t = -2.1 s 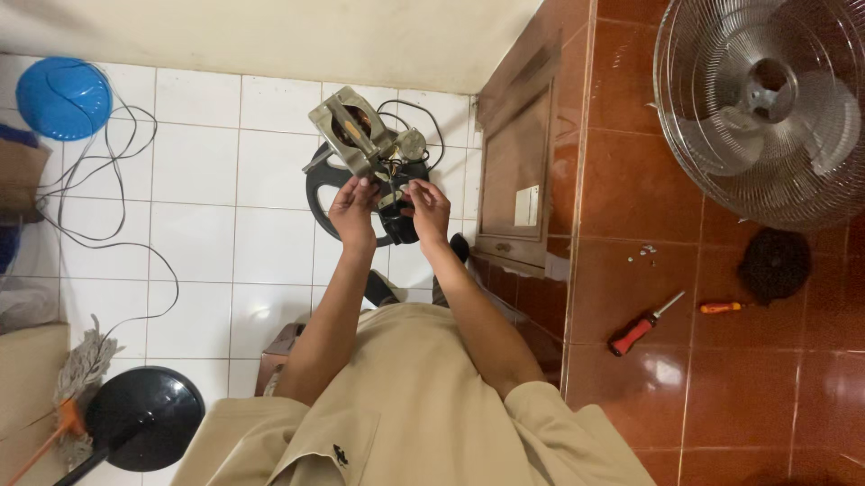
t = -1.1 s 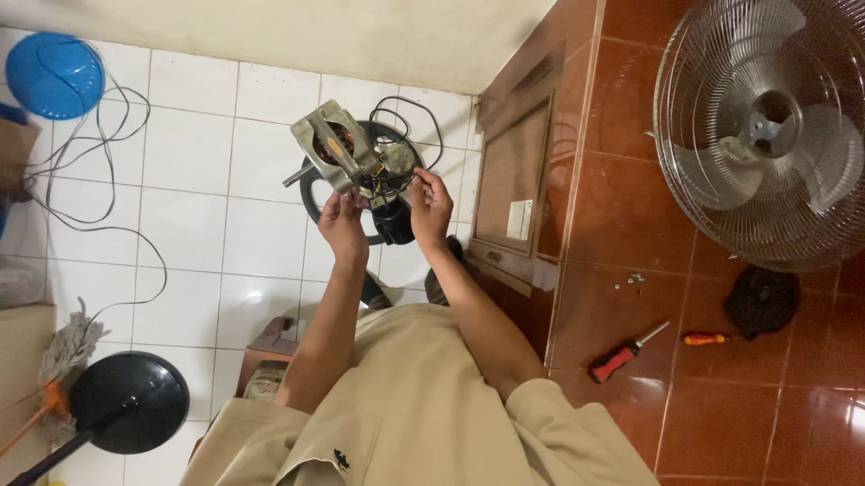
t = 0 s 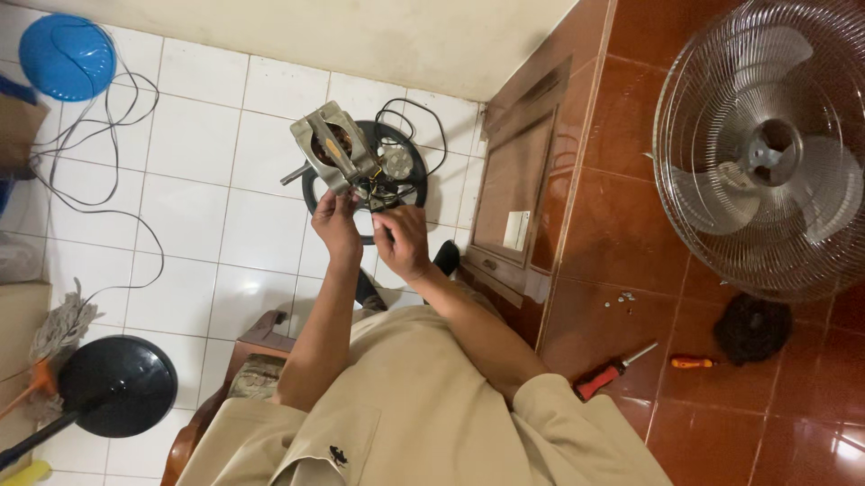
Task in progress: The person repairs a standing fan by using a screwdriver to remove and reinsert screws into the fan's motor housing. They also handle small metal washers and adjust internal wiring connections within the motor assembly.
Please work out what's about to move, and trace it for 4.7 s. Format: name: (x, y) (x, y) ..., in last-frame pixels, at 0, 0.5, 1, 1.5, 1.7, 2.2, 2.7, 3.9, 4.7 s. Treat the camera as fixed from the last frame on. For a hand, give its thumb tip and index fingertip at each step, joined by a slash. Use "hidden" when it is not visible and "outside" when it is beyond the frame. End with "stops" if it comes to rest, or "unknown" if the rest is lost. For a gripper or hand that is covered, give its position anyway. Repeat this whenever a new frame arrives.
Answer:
metal fan motor assembly with wiring: (335, 146) (340, 144) (361, 136) (361, 135) (363, 133) (358, 135) (355, 135) (359, 133) (376, 137)
left hand: (344, 193)/(345, 185) (350, 191)/(341, 185) (376, 185)/(372, 180) (372, 184)/(370, 180) (375, 182)/(372, 180) (373, 183)/(368, 181) (363, 183)/(361, 180) (366, 179)/(366, 179) (370, 181)/(367, 174)
right hand: (379, 220)/(379, 215) (368, 198)/(362, 199) (400, 169)/(399, 162) (394, 173)/(389, 172) (396, 169)/(389, 168) (431, 166)/(429, 160) (410, 134)/(405, 128) (396, 161)/(394, 157) (403, 191)/(404, 183)

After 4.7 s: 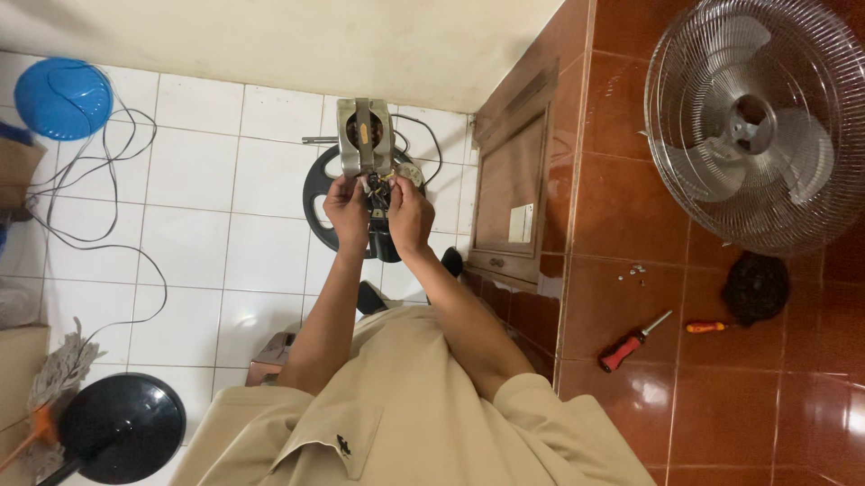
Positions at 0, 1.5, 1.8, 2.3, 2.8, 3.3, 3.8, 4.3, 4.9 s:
metal fan motor assembly with wiring: (365, 135) (384, 133) (385, 134) (386, 136) (386, 134) (390, 135) (381, 135) (361, 144) (383, 147)
left hand: (362, 179)/(359, 173) (372, 181)/(375, 175) (373, 178)/(377, 175) (373, 180)/(377, 178) (374, 180)/(378, 179) (376, 182)/(378, 178) (372, 179)/(375, 179) (358, 187)/(361, 186) (379, 190)/(382, 192)
right hand: (394, 185)/(395, 176) (394, 182)/(390, 174) (392, 186)/(389, 175) (396, 181)/(392, 178) (395, 180)/(392, 174) (400, 180)/(397, 175) (393, 183)/(391, 177) (378, 187)/(377, 181) (397, 191)/(395, 182)

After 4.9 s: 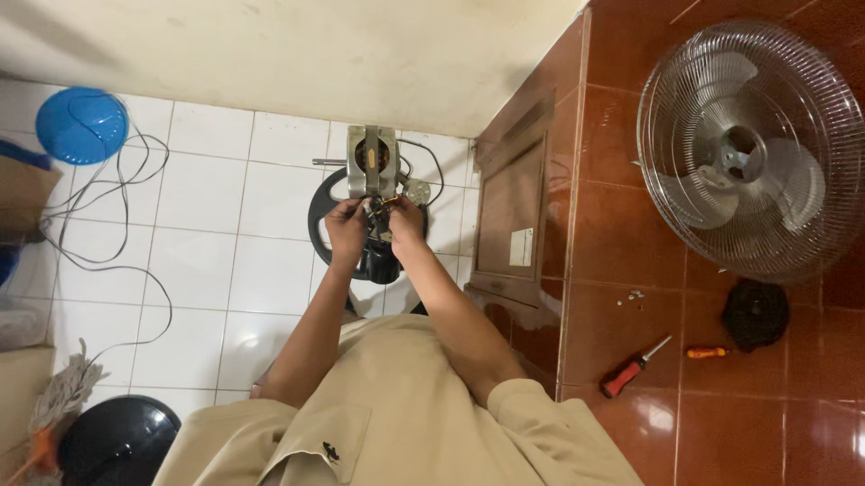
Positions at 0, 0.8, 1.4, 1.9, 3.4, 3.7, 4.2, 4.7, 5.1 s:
metal fan motor assembly with wiring: (372, 159) (402, 173) (379, 168) (377, 167) (389, 170) stops
left hand: (367, 200)/(370, 202) (389, 214)/(387, 218) (371, 208)/(373, 213) stops
right hand: (387, 202)/(384, 193) (409, 215)/(409, 211) (390, 213)/(389, 208) (390, 210)/(387, 200) (398, 213)/(394, 206) stops

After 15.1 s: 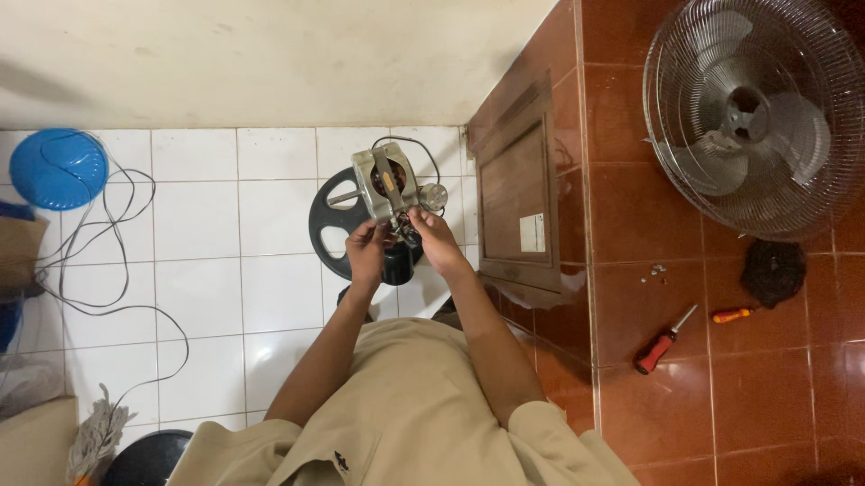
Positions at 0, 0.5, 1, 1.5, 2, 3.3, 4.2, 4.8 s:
left hand: (384, 223)/(388, 221) (378, 223)/(379, 219) (375, 222)/(378, 214) (370, 220)/(373, 215) (373, 220)/(375, 215) (383, 224)/(383, 220) (383, 224)/(380, 218) (393, 216)/(362, 177)

